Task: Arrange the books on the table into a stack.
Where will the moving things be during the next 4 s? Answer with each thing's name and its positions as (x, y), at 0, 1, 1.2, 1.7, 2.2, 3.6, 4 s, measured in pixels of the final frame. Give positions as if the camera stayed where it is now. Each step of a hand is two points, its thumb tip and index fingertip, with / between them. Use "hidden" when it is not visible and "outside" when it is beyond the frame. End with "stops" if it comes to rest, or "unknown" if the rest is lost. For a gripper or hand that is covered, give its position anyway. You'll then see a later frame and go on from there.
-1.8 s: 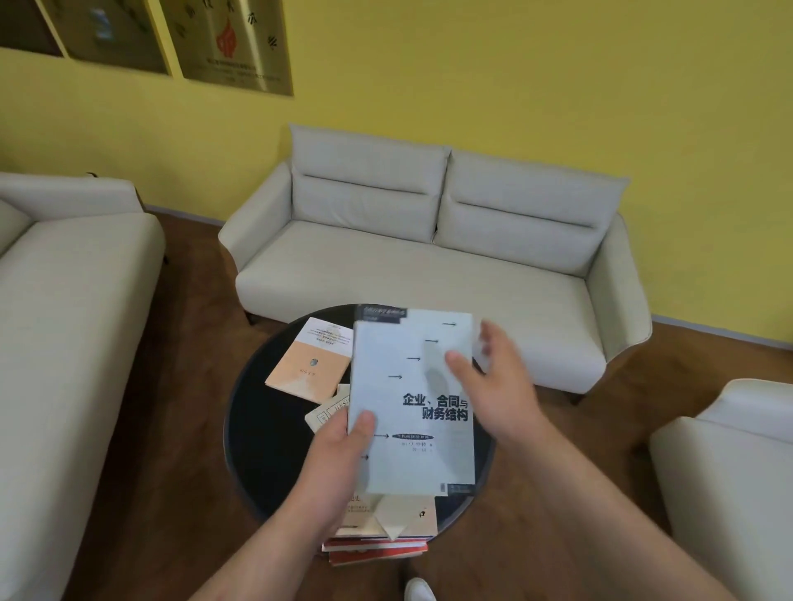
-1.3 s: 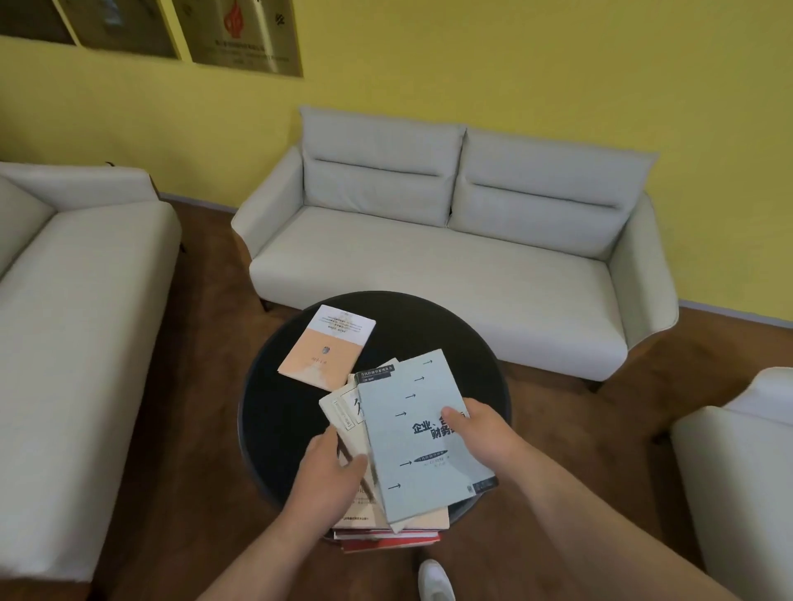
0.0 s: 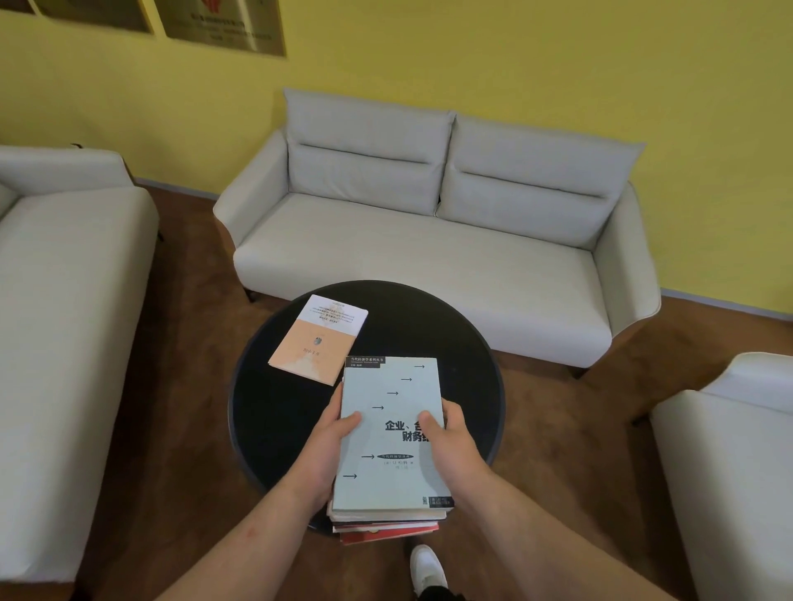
peach and white book: (318, 340) (318, 340) (320, 337) (322, 339) (281, 321) (389, 435) (409, 434)
stack of cream and white books: (387, 514) (344, 448) (344, 448) (344, 448) (344, 448) hidden (400, 519)
left hand: (364, 410)/(362, 378) (301, 369)/(288, 370) (299, 361)/(270, 354) (309, 367)/(284, 360) (255, 342)/(255, 336) (356, 447)/(355, 442) (379, 441)/(381, 433)
right hand: (423, 415)/(429, 404) (357, 395)/(360, 368) (354, 395)/(358, 362) (354, 403)/(360, 371) (359, 394)/(362, 367) (423, 434)/(424, 431) (440, 421)/(421, 428)

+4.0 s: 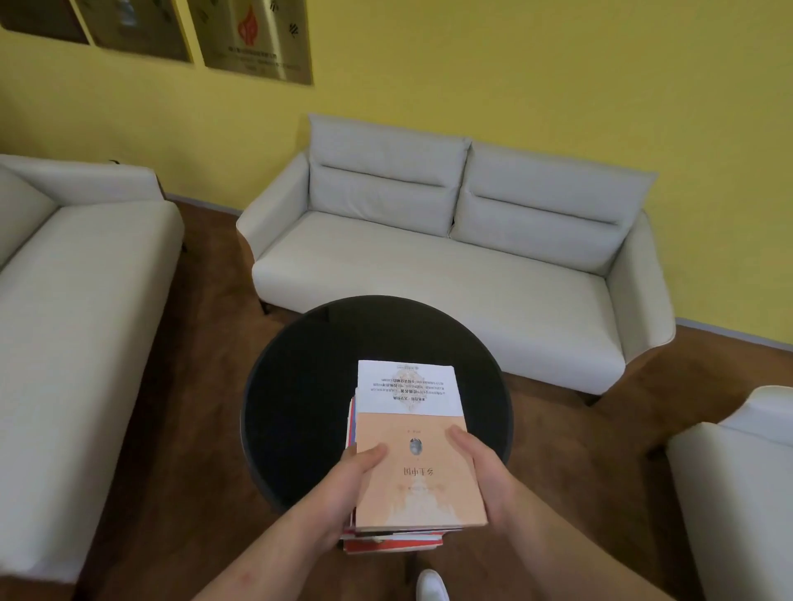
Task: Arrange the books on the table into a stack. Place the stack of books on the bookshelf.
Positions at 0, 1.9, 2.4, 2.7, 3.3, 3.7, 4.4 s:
peach and white book: (415, 444) (432, 416) (291, 574) outside hidden hidden hidden
left hand: (385, 447)/(388, 440) (383, 408)/(403, 401) outside/(253, 597) outside unknown
right hand: (446, 432)/(427, 439) (454, 397)/(430, 415) (305, 525)/(289, 537) outside unknown

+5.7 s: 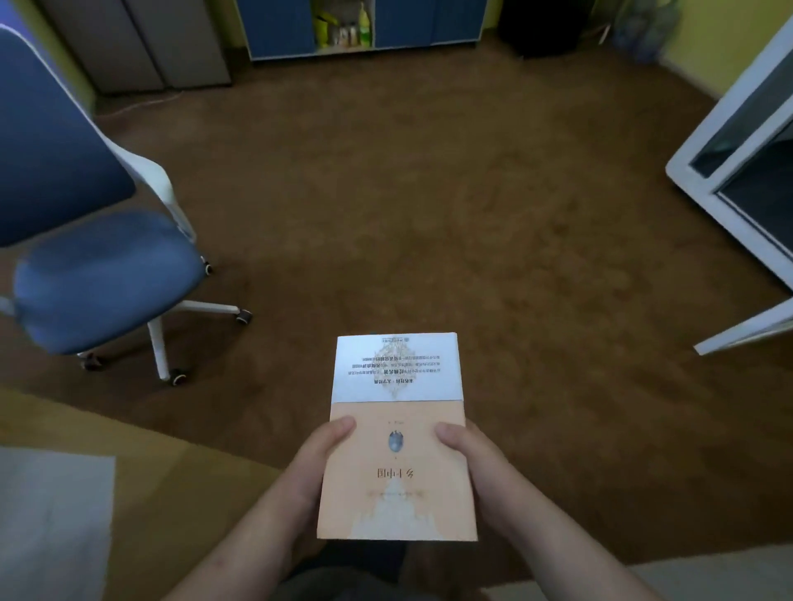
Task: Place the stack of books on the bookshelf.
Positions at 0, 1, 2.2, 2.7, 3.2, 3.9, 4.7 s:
peach and white book: (396, 434) (276, 181) outside outside outside outside outside
left hand: (367, 425)/(382, 420) (244, 185)/(267, 193) outside outside outside outside outside
right hand: (433, 432)/(423, 413) (290, 155)/(281, 174) outside outside outside outside outside

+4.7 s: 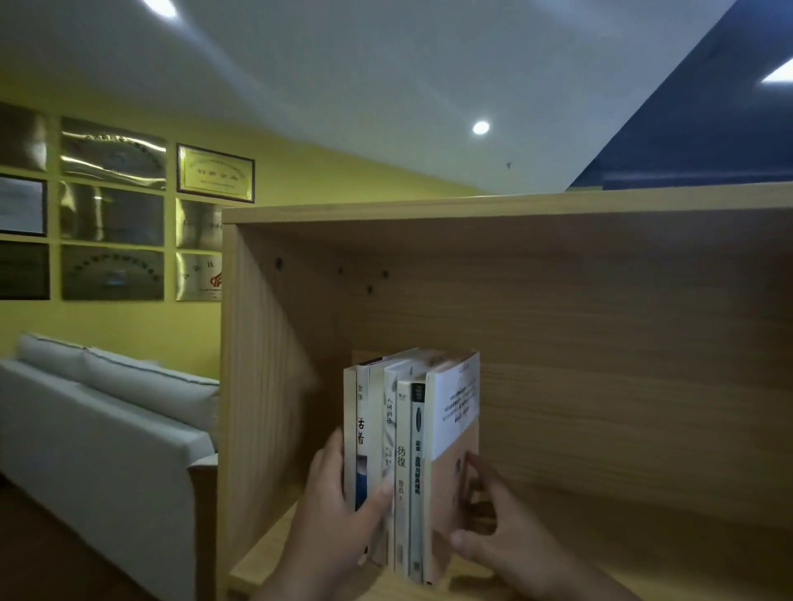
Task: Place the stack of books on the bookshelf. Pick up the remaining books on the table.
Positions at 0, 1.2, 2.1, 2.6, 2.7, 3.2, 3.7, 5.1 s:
light blue book: (418, 477) (382, 429) (367, 426) (370, 425) (369, 426) (369, 426) (370, 427) (373, 437)
peach and white book: (452, 461) (398, 412) (387, 407) (387, 411) (387, 412) (387, 414) (387, 414) (394, 430)
stack of cream and white books: (378, 461) (349, 424) (333, 417) (333, 421) (334, 422) (333, 422) (334, 422) (332, 434)
left hand: (396, 474)/(367, 415) (367, 464)/(316, 401) (345, 449)/(328, 396) (341, 455)/(327, 404) (341, 456)/(327, 403) (337, 451)/(325, 401) (338, 452)/(325, 401) outside
right hand: (442, 548)/(460, 448) (363, 489)/(396, 410) (364, 478)/(393, 400) (369, 485)/(396, 400) (365, 486)/(395, 399) (372, 476)/(394, 401) (366, 480)/(394, 401) outside

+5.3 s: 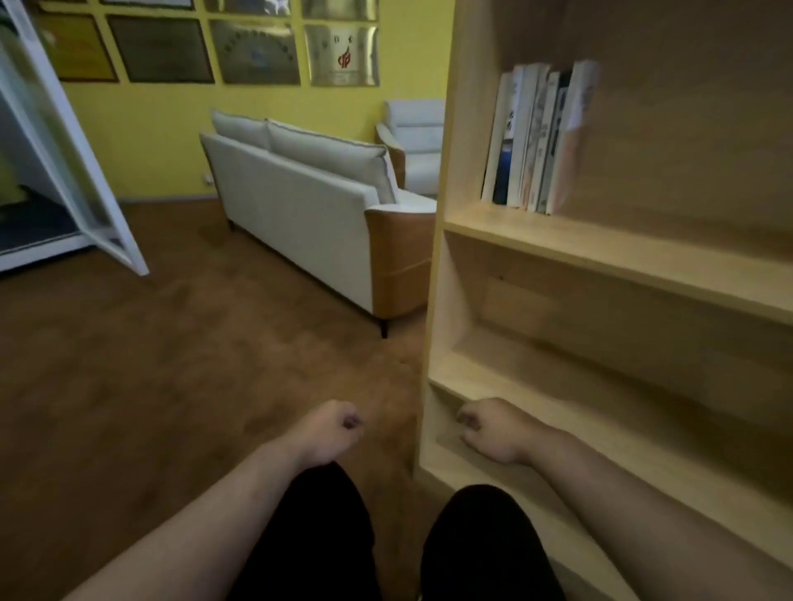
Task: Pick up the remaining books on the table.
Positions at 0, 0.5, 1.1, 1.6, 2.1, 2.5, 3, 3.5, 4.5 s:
left hand: (361, 430)/(367, 427) (302, 460)/(304, 466) (236, 448)/(236, 464) (180, 349)/(187, 364) (193, 278)/(192, 293) (214, 243)/(218, 249) (252, 210)/(251, 216) (372, 187)/(373, 195) (474, 164)/(473, 170)
right hand: (458, 427)/(457, 422) (393, 460)/(391, 470) (366, 430)/(365, 427) (309, 320)/(304, 323) (333, 269)/(335, 281) (353, 241)/(353, 248) (340, 207)/(342, 218) (424, 214)/(425, 225) (535, 172)/(534, 179)

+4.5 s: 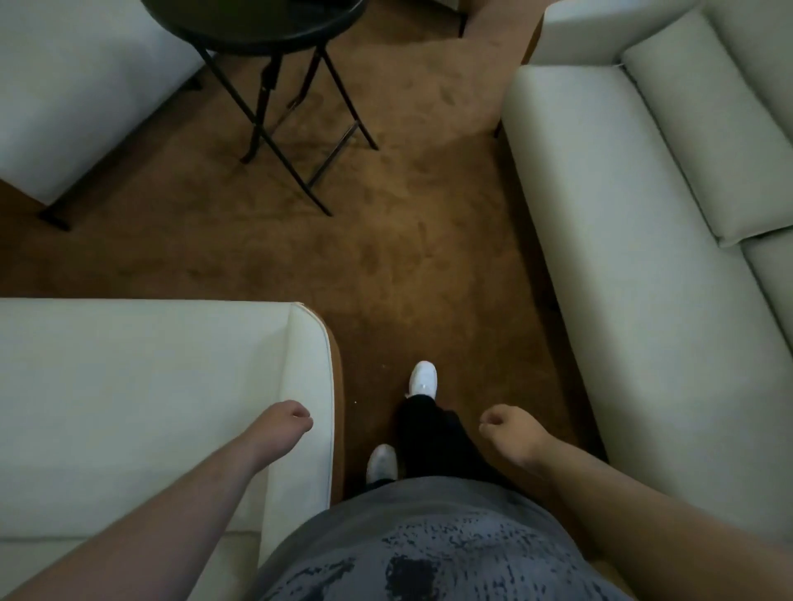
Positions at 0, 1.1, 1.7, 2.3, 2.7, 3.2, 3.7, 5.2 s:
left hand: (307, 417)/(310, 419) (346, 159)/(347, 165) (344, 55)/(345, 59) (375, 10)/(377, 12) outside/(372, 5) outside outside outside
right hand: (484, 426)/(480, 423) (495, 168)/(494, 174) (461, 39)/(458, 50) outside outside outside outside outside

